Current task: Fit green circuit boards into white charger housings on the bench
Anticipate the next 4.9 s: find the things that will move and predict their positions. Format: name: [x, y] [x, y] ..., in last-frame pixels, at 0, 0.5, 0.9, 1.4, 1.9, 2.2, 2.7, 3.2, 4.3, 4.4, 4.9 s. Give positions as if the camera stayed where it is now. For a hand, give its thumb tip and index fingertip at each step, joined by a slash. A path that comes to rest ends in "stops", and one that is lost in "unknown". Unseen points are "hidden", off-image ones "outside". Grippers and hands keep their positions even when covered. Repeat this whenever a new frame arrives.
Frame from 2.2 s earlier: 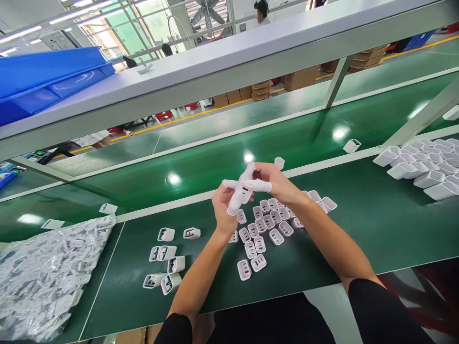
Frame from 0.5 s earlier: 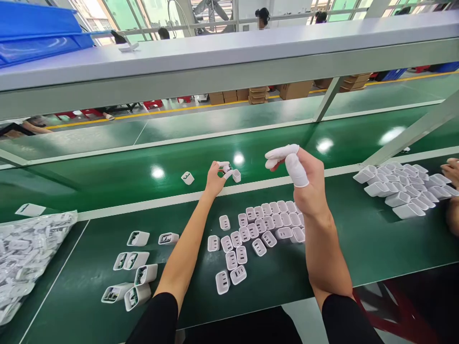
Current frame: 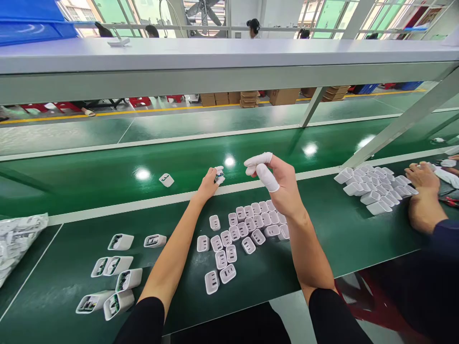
white charger housing: [219, 174] [200, 172] [184, 176] [194, 201] [197, 189] [184, 186] [174, 186] [168, 187] [157, 186] [162, 186] [171, 190]
green circuit board: [219, 179] [234, 177] [243, 172] [241, 180] [250, 188] [243, 191] [237, 194] [237, 192] [223, 173] [225, 173] hidden
left hand: [222, 178]/[224, 169] [238, 185]/[241, 160] [242, 187]/[230, 160] [239, 201]/[244, 181] [245, 200]/[238, 175] [237, 192]/[235, 171] [235, 192]/[236, 171] [236, 193]/[237, 169] [242, 193]/[225, 165] [244, 195]/[228, 169] [236, 211]/[232, 183]
right hand: [255, 165]/[246, 167] [235, 183]/[235, 156] [237, 177]/[248, 160] [239, 196]/[240, 167] [247, 209]/[259, 173] [239, 209]/[248, 179] [240, 207]/[241, 182] [240, 204]/[238, 182] [237, 192]/[224, 168] [237, 192]/[223, 169] [238, 201]/[242, 169]

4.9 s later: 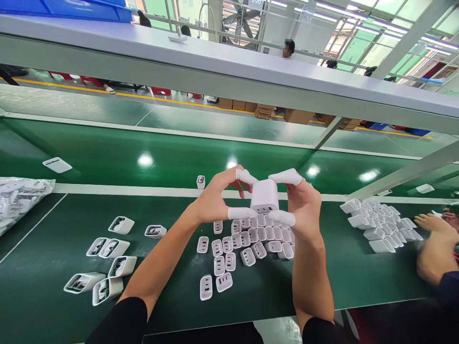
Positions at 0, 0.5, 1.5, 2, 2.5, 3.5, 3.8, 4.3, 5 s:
white charger housing: [264, 196] [276, 192] [286, 203] [271, 202] [213, 170] [184, 170] stops
white charger housing: [360, 186] [360, 186] [360, 186] [360, 186] [360, 186] [360, 186] [219, 176] [216, 177] outside
green circuit board: [314, 186] [314, 186] [314, 186] [314, 186] [314, 186] [314, 186] [218, 176] [224, 194] outside
left hand: [257, 220]/[258, 192] [269, 206]/[255, 187] [267, 216]/[258, 199] [271, 223]/[265, 193] [224, 178]/[219, 168] [232, 189]/[238, 177] [230, 186]/[233, 185] [226, 182]/[226, 185] outside
right hand: [263, 212]/[270, 180] [271, 191]/[263, 183] [264, 198]/[284, 201] [269, 197]/[283, 202] unknown

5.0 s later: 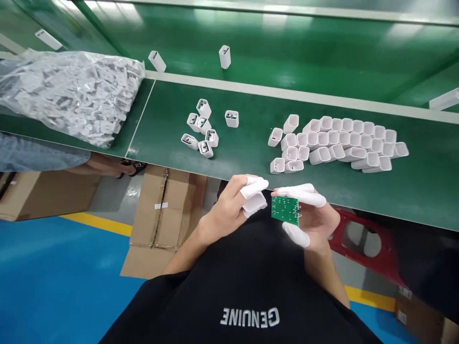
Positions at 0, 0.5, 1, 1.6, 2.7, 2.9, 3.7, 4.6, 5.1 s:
white charger housing: [255, 202] [253, 195] [258, 195] [253, 193] [255, 185] [257, 188] [261, 190] [263, 180] [265, 181]
green circuit board: [285, 209] [272, 184] [270, 185] [261, 182] [256, 172] [258, 178] [268, 178] hidden hidden
left hand: [260, 201]/[270, 184] [274, 194]/[262, 181] [274, 192]/[270, 180] [268, 190]/[263, 178] [273, 191]/[260, 181] [274, 195]/[264, 183] [267, 212]/[266, 173] [264, 188]/[256, 184] [260, 185]/[256, 185]
right hand: [278, 222]/[294, 196] [262, 212]/[281, 178] [264, 206]/[278, 179] [258, 204]/[267, 176] [258, 204]/[268, 171] [260, 196]/[258, 177] [257, 201]/[269, 189] [273, 179]/[266, 183] [264, 178]/[266, 180]

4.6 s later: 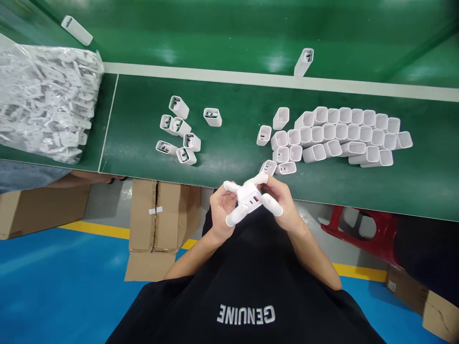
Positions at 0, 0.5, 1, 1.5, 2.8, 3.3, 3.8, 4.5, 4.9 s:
white charger housing: [249, 196] [251, 199] [269, 190] [262, 98] hidden outside stops
white charger housing: [167, 123] [167, 123] [167, 123] [167, 123] [167, 123] [167, 123] [167, 123] [161, 123] [131, 105]
green circuit board: hidden hidden hidden hidden hidden hidden hidden [160, 121] [130, 103]
left hand: [249, 207]/[242, 197] [244, 206]/[242, 198] [252, 182]/[258, 180] [258, 88]/[244, 98] outside/[307, 5] unknown
right hand: [258, 197]/[254, 195] [248, 197]/[253, 194] [262, 187]/[268, 180] [299, 189]/[294, 189] [294, 177]/[297, 198] unknown

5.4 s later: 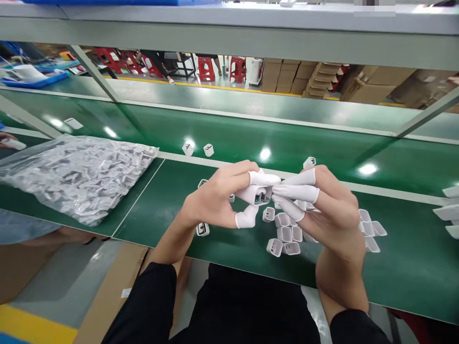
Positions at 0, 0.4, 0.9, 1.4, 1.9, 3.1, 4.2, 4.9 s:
white charger housing: [252, 194] [256, 183] [254, 177] [256, 183] [263, 175] [261, 178] [268, 179] [272, 175]
green circuit board: [261, 196] [265, 183] [270, 174] [275, 179] [288, 179] [279, 182] hidden hidden
left hand: [259, 206]/[280, 189] [259, 194]/[276, 176] [267, 189]/[276, 163] [272, 204]/[273, 162] [267, 192]/[272, 161] [268, 192]/[275, 165] [271, 200]/[273, 167] [277, 191]/[264, 177]
right hand: [278, 196]/[274, 196] [273, 189]/[278, 197] [282, 179]/[283, 184] [273, 192]/[275, 165] [281, 196]/[299, 161] [276, 199]/[289, 165] [267, 194]/[274, 163] [280, 182]/[270, 164]

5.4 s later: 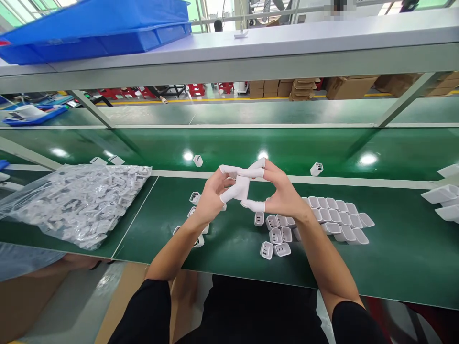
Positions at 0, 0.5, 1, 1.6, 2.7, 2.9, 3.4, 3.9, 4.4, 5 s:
white charger housing: [240, 187] [239, 222] [237, 220] [237, 214] [240, 212] [240, 212] [244, 222] [258, 238] [259, 240] [238, 219]
left hand: [242, 190]/[241, 174] [242, 227]/[243, 227] [239, 224]/[241, 221] [240, 217]/[241, 217] [245, 215]/[244, 221] [247, 214]/[244, 217] [229, 219]/[240, 216] [250, 225]/[251, 227] [254, 228]/[253, 228] [238, 224]/[241, 221]
right hand: [242, 202]/[236, 178] [297, 243]/[296, 228] [326, 266]/[327, 262] [324, 263]/[324, 262] [322, 263]/[321, 260] [322, 263]/[320, 259] [320, 261]/[319, 259] [320, 260]/[319, 259] [320, 261]/[319, 260] [316, 258]/[315, 258]

